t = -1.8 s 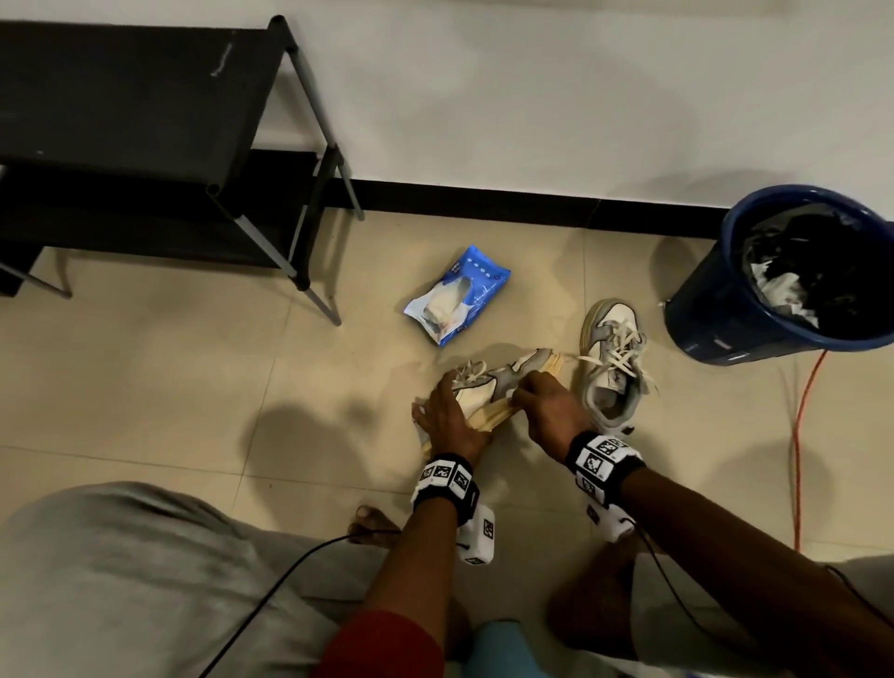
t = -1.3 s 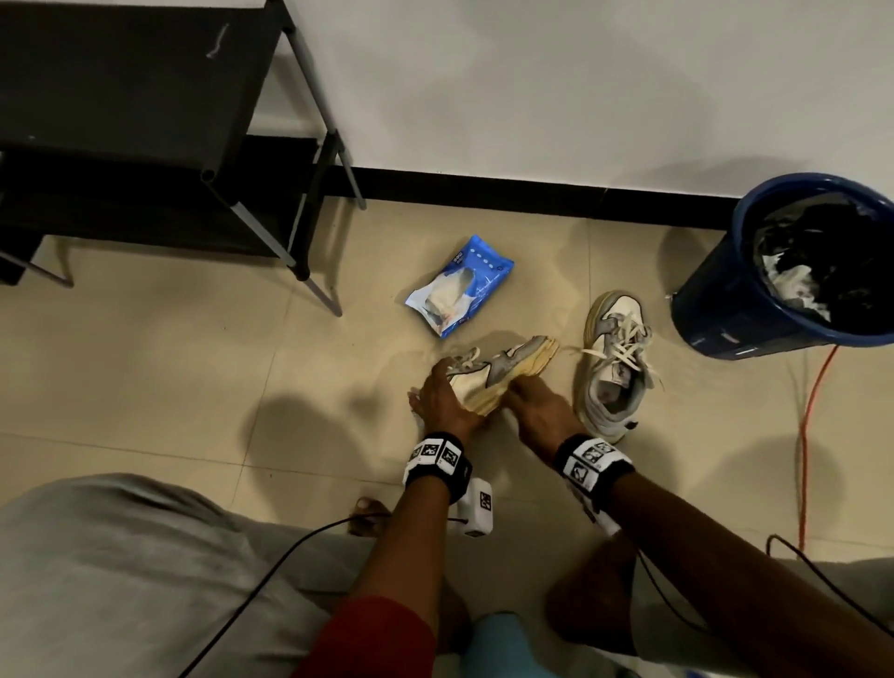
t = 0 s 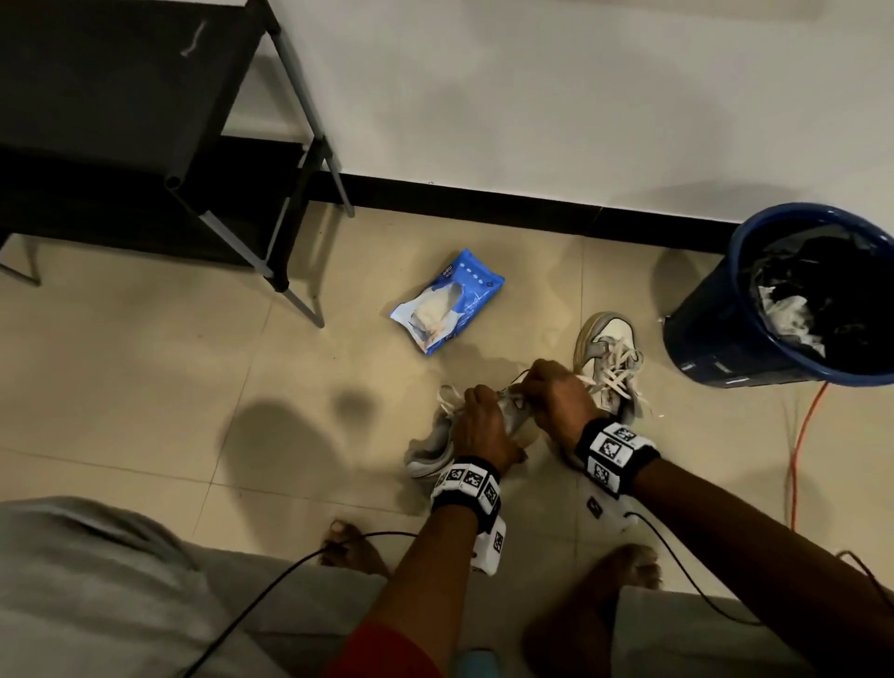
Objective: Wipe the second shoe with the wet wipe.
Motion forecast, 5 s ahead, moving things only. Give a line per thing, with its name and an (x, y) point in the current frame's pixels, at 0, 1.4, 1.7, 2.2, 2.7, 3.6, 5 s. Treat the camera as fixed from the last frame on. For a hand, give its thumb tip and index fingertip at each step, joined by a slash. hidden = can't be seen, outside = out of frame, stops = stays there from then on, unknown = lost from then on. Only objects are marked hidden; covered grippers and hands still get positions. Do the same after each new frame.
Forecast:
grey and white sneaker: (468, 425) (490, 410) (496, 403) (512, 436) (502, 444) (485, 461) (501, 426)
crumpled white wet wipe: hidden (540, 370) (524, 353) (556, 404) hidden hidden (563, 380)
left hand: (533, 459)/(493, 404) (524, 442)/(486, 398) (519, 430)/(486, 399) (530, 457)/(516, 443) (542, 468)/(533, 454) (545, 460)/(534, 451) (545, 455)/(496, 431)
right hand: (534, 405)/(517, 398) (550, 381)/(541, 371) (539, 371)/(525, 359) (569, 431)/(558, 418) (547, 454)/(550, 454) (524, 427)/(521, 420) (558, 379)/(554, 373)

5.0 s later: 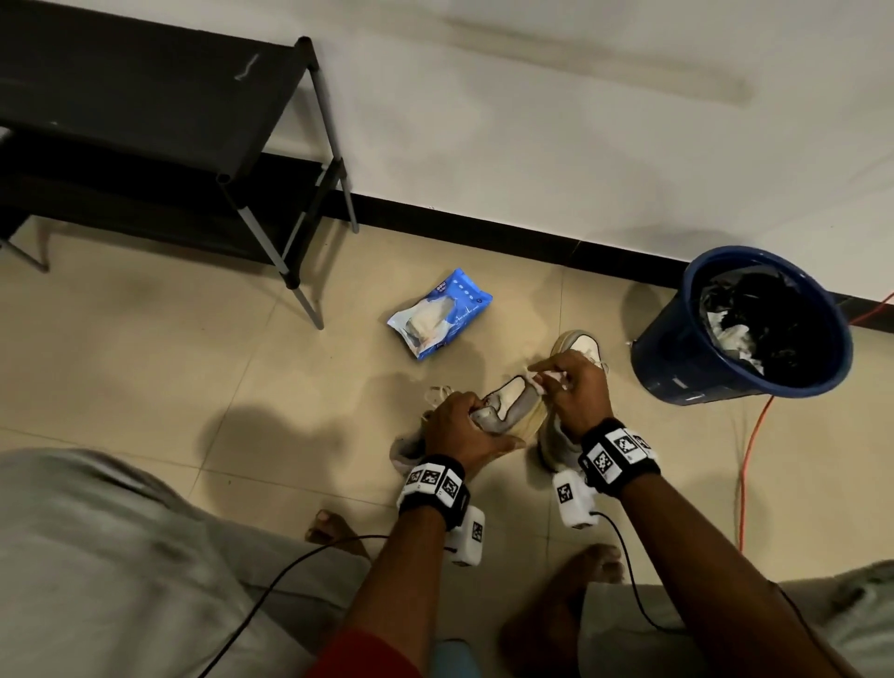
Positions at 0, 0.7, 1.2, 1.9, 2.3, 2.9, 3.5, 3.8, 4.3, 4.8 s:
grey and white sneaker: (486, 417) (455, 401) (484, 413) (506, 410) (508, 403) (512, 408) (494, 408) (483, 405) (483, 405) (475, 396)
crumpled white wet wipe: (542, 379) (503, 401) (541, 406) hidden hidden (548, 395) (503, 418) (484, 418) (500, 416) (490, 408)
left hand: (523, 442)/(481, 421) (517, 438)/(502, 408) (510, 462)/(507, 415) (532, 456)/(519, 412) (533, 449)/(516, 416) (506, 447)/(492, 392) (470, 456)/(476, 408) (464, 460)/(469, 418) (467, 456)/(466, 420) (466, 447)/(462, 410)
right hand: (537, 378)/(534, 372) (512, 417)/(503, 407) (545, 411)/(533, 400) (535, 445)/(521, 429) (526, 448)/(510, 439) (564, 405)/(553, 392) (509, 432)/(501, 413) (492, 426)/(481, 417) (512, 429)/(498, 411) (512, 427)/(495, 411)

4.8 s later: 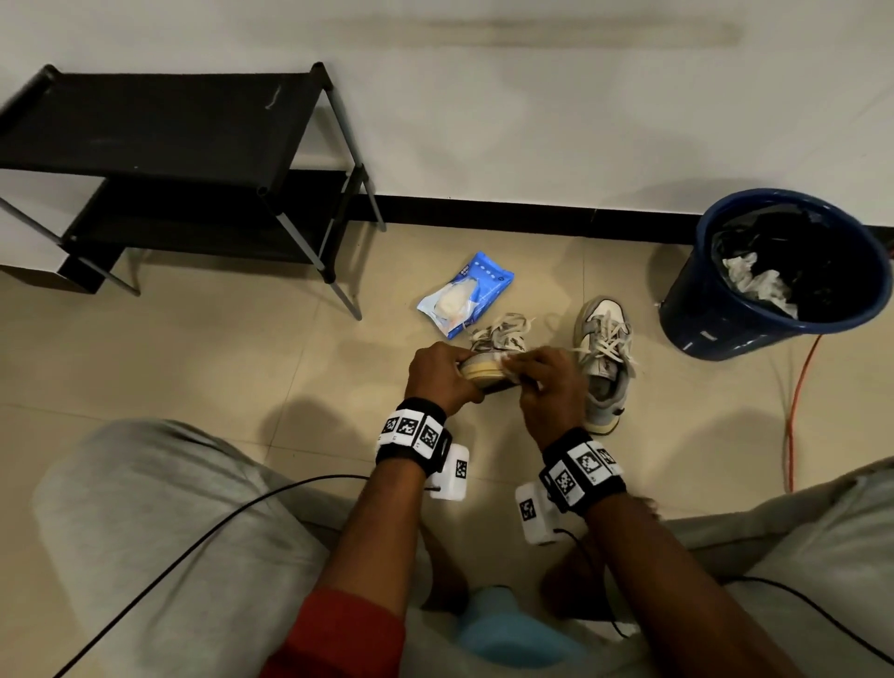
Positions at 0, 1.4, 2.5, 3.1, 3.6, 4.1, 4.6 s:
grey and white sneaker: (492, 356) (471, 367) (466, 349) (463, 348) (462, 348) (462, 354) (460, 356)
crumpled white wet wipe: (504, 363) (475, 368) (488, 355) (493, 354) (480, 347) (483, 350) (486, 352)
left hand: (487, 401)/(482, 370) (477, 408)/(463, 353) (479, 374)/(451, 344) (466, 357)/(450, 342) (469, 370)/(436, 339) (469, 380)/(448, 343) (473, 380)/(451, 348)
right hand: (526, 379)/(509, 366) (486, 373)/(477, 365) (500, 364)/(487, 354) (508, 358)/(495, 348) (491, 355)/(479, 341) (496, 342)/(493, 342) (492, 358)/(484, 356)

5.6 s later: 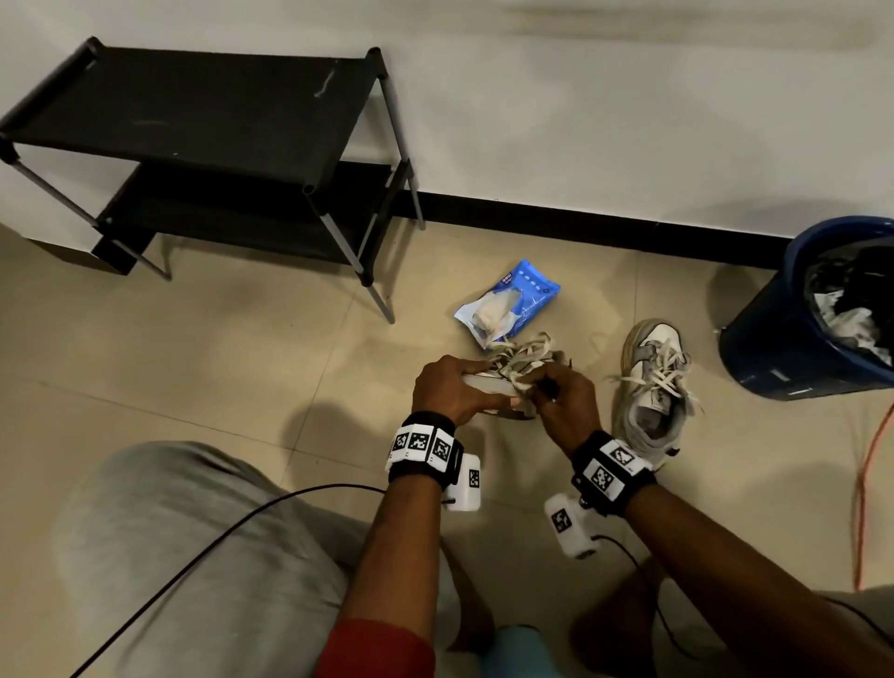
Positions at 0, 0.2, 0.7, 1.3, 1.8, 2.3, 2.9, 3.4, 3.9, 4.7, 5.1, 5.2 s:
grey and white sneaker: (511, 377) (518, 377) (511, 373) (496, 373) (496, 371) (490, 385) (490, 386) (483, 393) (487, 392) (488, 391) stops
crumpled white wet wipe: (521, 384) (558, 376) (524, 390) (503, 378) hidden hidden hidden hidden hidden hidden hidden hidden
left hand: (522, 398)/(494, 365) (523, 394)/(493, 364) (523, 377)/(489, 357) (499, 367)/(475, 367) (479, 364)/(459, 365) (481, 390)/(457, 388) (487, 395)/(459, 383) (480, 405)/(456, 388) (488, 403)/(455, 387) (485, 402)/(454, 386) (484, 395)/(455, 381) (489, 393)/(459, 381)
right hand: (532, 391)/(527, 385) (563, 386)/(556, 378) (530, 396)/(529, 390) (522, 392)/(514, 387) (549, 401)/(540, 393) (527, 420)/(519, 402) (523, 405)/(517, 393) (500, 401)/(498, 384) (536, 392)/(534, 373) (540, 413)/(537, 398) (542, 411)/(538, 398) (517, 421)/(511, 412)

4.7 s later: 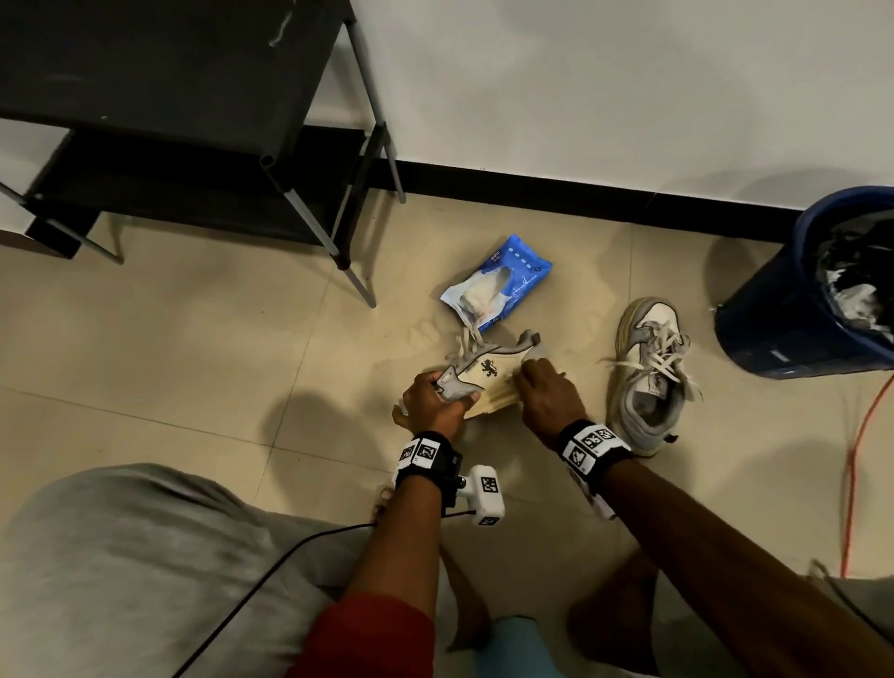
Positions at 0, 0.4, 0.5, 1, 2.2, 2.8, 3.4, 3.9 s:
crumpled white wet wipe: hidden hidden hidden (547, 357) (529, 342) (533, 337) (522, 355) (539, 353)
left hand: (477, 392)/(443, 375) (476, 385)/(443, 370) (480, 383)/(447, 370) (481, 383)/(462, 313) (526, 409)/(512, 352) (523, 404)/(510, 349) (528, 399)/(511, 352) (523, 395)/(507, 345)
right hand: (535, 403)/(531, 386) (537, 401)/(533, 387) (511, 413)/(504, 402) (559, 380)/(554, 370) (543, 349)/(534, 343) (546, 347)/(536, 339) (532, 366)/(528, 360) (551, 365)/(545, 357)

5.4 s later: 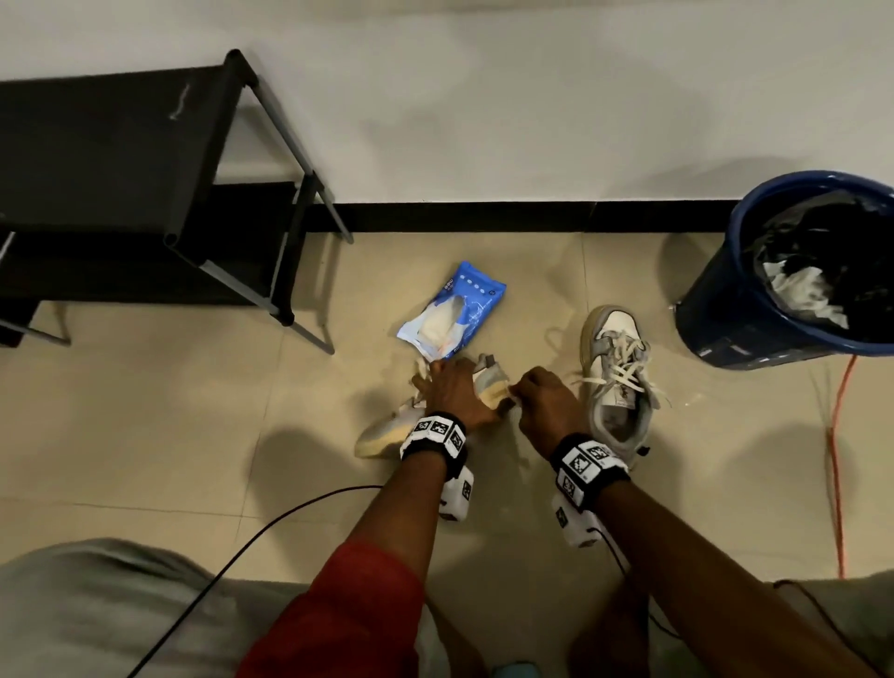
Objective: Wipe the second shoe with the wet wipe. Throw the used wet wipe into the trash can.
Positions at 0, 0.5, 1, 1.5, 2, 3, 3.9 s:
grey and white sneaker: (439, 410) (505, 424) (508, 432) (513, 420) (542, 426) (518, 408) (523, 406)
crumpled white wet wipe: hidden (523, 386) (529, 411) (536, 456) (597, 435) (547, 462) hidden
left hand: (511, 410)/(477, 374) (537, 473)/(505, 388) (523, 495)/(488, 383) (529, 487)/(500, 394) (542, 507)/(531, 399) (519, 480)/(509, 459) (609, 403)/(594, 383)
right hand: (524, 407)/(517, 400) (546, 402)/(530, 380) (560, 445)/(545, 423) (570, 478)/(547, 465) (595, 439)/(591, 436) (546, 465)/(545, 462) outside

